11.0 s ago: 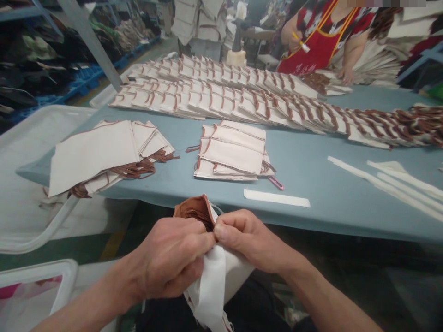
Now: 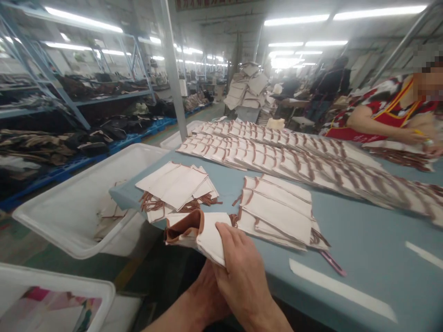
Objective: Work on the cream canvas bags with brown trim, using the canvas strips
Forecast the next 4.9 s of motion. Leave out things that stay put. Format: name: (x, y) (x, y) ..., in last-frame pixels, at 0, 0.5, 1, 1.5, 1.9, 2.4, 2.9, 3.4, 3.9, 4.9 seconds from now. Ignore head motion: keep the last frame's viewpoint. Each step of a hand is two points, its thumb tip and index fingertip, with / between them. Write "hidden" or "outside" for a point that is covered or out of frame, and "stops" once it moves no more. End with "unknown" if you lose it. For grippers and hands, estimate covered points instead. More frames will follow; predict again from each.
cream canvas bag with brown trim: (204, 236) (225, 247) (268, 284) (282, 329) outside outside outside outside (276, 312) outside
left hand: (244, 275)/(256, 257) (213, 253)/(210, 232) (239, 260)/(240, 272) (272, 294)/(264, 309) (304, 322)/outside (293, 321)/outside (278, 306)/outside (290, 316)/outside (282, 308)/(285, 331) (278, 309)/outside
right hand: (225, 256)/(219, 232) (255, 247)/(241, 251) (287, 282)/(275, 287) (294, 311)/(283, 309) outside outside/(303, 330) (283, 312)/(294, 331) (288, 311)/(297, 331) (299, 307)/(295, 320) (289, 303)/(294, 314)

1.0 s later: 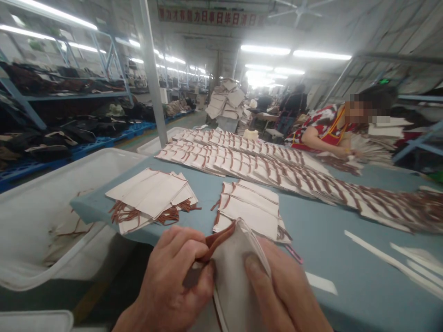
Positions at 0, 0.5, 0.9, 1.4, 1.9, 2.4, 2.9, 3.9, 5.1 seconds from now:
cream canvas bag with brown trim: (228, 272) (244, 313) (255, 323) (256, 326) (246, 331) outside (238, 299) (247, 318) (229, 293)
left hand: (205, 256)/(205, 265) (237, 285)/(229, 299) (259, 301)/(259, 318) (251, 302)/(247, 322) (240, 292)/(235, 320) (249, 300)/(245, 319) (244, 295)/(246, 314) (241, 298)/(246, 320) (239, 292)/(235, 317)
right hand: (242, 267)/(235, 274) (254, 296)/(246, 297) (265, 320)/(265, 316) (262, 306)/(259, 309) (243, 296)/(253, 313) (249, 297)/(255, 313) (255, 289)/(254, 302) (251, 290)/(254, 299) (230, 300)/(232, 291)

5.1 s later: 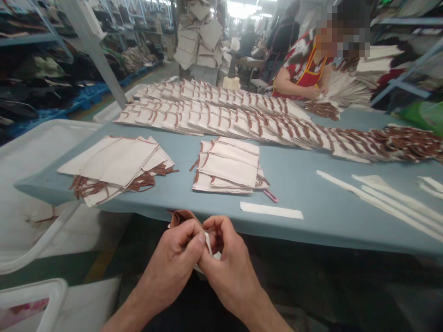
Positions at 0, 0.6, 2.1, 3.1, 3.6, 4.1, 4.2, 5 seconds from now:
cream canvas bag with brown trim: (197, 238) (206, 268) (234, 250) (244, 258) (244, 258) (245, 257) (245, 256) (230, 265)
cream canvas strip: (271, 210) (271, 210) (278, 205) (314, 202) (335, 200) (358, 200) (362, 201) (318, 233)
left hand: (205, 235)/(203, 255) (215, 240)/(214, 260) (231, 218)/(227, 226) (249, 219)/(247, 206) (249, 220)/(247, 205) (249, 220)/(247, 205) (249, 219)/(246, 204) (238, 210)/(236, 198)
right hand: (199, 243)/(203, 235) (208, 259)/(213, 256) (251, 203)/(249, 207) (338, 201)/(331, 201) (382, 176)/(372, 177) unknown

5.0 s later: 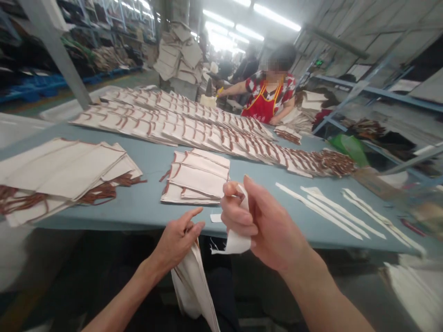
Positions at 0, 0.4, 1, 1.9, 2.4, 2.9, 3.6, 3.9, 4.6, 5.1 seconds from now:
cream canvas bag with brown trim: (192, 281) (166, 323) (145, 321) (169, 302) (168, 288) (154, 307) (159, 277) (161, 279) (162, 270) (163, 265)
cream canvas strip: (237, 235) (176, 259) (155, 274) (166, 251) (193, 265) (175, 294) (183, 272) (185, 263) (188, 255) (187, 258)
left hand: (203, 222)/(203, 210) (183, 255)/(177, 212) (166, 254)/(175, 262) (191, 250)/(184, 269) (171, 271)/(156, 278) (153, 279)/(139, 309) (167, 249)/(163, 281) (170, 244)/(152, 278) (173, 241)/(155, 272) (169, 243)/(163, 272)
right hand: (239, 177)/(229, 197) (190, 173)/(188, 185) (190, 232)/(195, 239) (174, 246)/(167, 257) (196, 257)/(190, 282) (173, 282)/(169, 308) (184, 259)/(188, 279) (182, 253)/(186, 270) (182, 246)/(185, 261) (181, 245)/(184, 257)

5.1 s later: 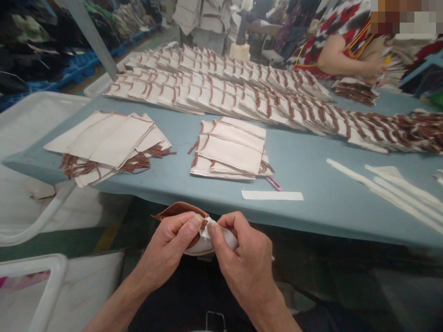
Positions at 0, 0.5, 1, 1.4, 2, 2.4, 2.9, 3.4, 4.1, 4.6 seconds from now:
cream canvas bag with brown trim: (197, 240) (188, 230) (193, 249) (191, 240) (174, 248) (194, 272) (207, 258) (212, 258) (213, 255) (211, 249)
cream canvas strip: (221, 235) (223, 235) (204, 245) (209, 245) (203, 277) (212, 312) (217, 297) (220, 293) (228, 290) (223, 289)
left hand: (202, 219)/(197, 245) (200, 235)/(208, 241) (191, 235)/(196, 242) (206, 246)/(207, 251) (190, 218)/(195, 225) (209, 253)/(221, 261) (210, 242)/(205, 252) (220, 251)/(207, 259) (221, 240)/(213, 256) (210, 246)/(209, 252)
right hand: (215, 222)/(217, 234) (211, 226)/(218, 236) (207, 225)/(210, 241) (203, 241)/(214, 255) unknown

